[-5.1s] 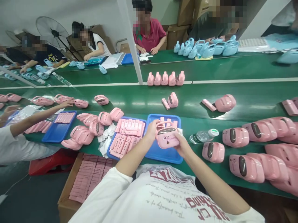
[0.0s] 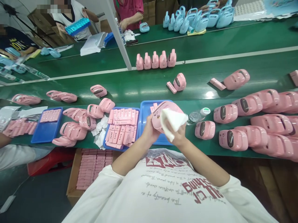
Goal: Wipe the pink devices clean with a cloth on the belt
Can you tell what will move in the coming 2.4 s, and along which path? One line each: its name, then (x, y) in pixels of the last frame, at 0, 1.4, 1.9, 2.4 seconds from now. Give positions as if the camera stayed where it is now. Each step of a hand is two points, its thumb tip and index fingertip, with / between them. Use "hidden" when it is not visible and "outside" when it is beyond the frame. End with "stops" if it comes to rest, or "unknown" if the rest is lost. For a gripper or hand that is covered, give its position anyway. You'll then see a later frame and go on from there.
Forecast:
white cloth: (172, 121) hidden hidden (156, 100)
pink device with handle: (164, 116) hidden (205, 109) (205, 109)
left hand: (154, 111)/(166, 112) (114, 99)/(111, 96) (100, 86)/(98, 86) (107, 88)/(106, 92)

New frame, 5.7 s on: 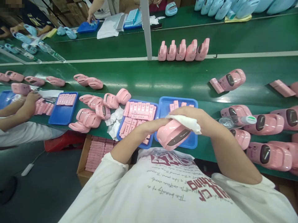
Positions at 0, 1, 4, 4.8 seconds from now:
white cloth: (187, 123) (197, 109) hidden hidden
pink device with handle: (173, 134) (164, 109) (170, 79) (170, 79)
small pink stick: hidden hidden (141, 108) (169, 130)
left hand: (168, 117)/(171, 108) (154, 112)/(160, 107) (142, 112)/(141, 106) (171, 118)/(177, 123)
right hand: (176, 126)/(167, 118) (202, 107)/(191, 98) unknown

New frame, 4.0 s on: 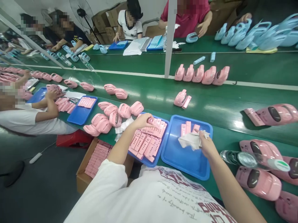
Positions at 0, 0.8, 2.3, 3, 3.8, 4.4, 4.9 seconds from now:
white cloth: hidden hidden (239, 198) (232, 185) (238, 188) (230, 206) (222, 162)
small pink stick: (154, 123) (184, 158) (227, 185) (224, 181) (219, 164) (208, 168) (191, 157)
left hand: (154, 128)/(154, 121) (187, 146)/(193, 151) (180, 169)/(184, 166) (181, 172)/(187, 169) (191, 161)/(192, 148) (195, 159)/(198, 138) (186, 144)/(189, 136)

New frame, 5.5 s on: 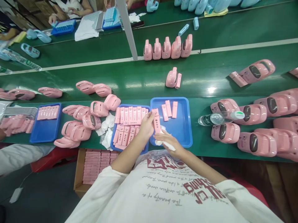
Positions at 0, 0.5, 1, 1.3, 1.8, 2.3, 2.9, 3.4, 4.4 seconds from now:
white cloth: (165, 140) (180, 123) (177, 115) (187, 117) (215, 169) (223, 179) (214, 163) (168, 108) hidden
small pink stick: (156, 122) (161, 111) hidden hidden hidden hidden (161, 108) stops
left hand: (155, 111)/(156, 111) (161, 106)/(160, 102) (173, 111)/(165, 104) (174, 111)/(165, 104) (171, 106)/(167, 105) (168, 104)/(166, 106) (159, 124)/(157, 124) (157, 130)/(158, 128) (173, 109)/(178, 113)
right hand: (160, 140)/(156, 140) (173, 109)/(172, 112) (172, 105)/(172, 108) (185, 103)/(185, 106) (207, 166)/(215, 173) (206, 155)/(207, 160) (201, 147)/(199, 149) (167, 108)/(170, 107) unknown

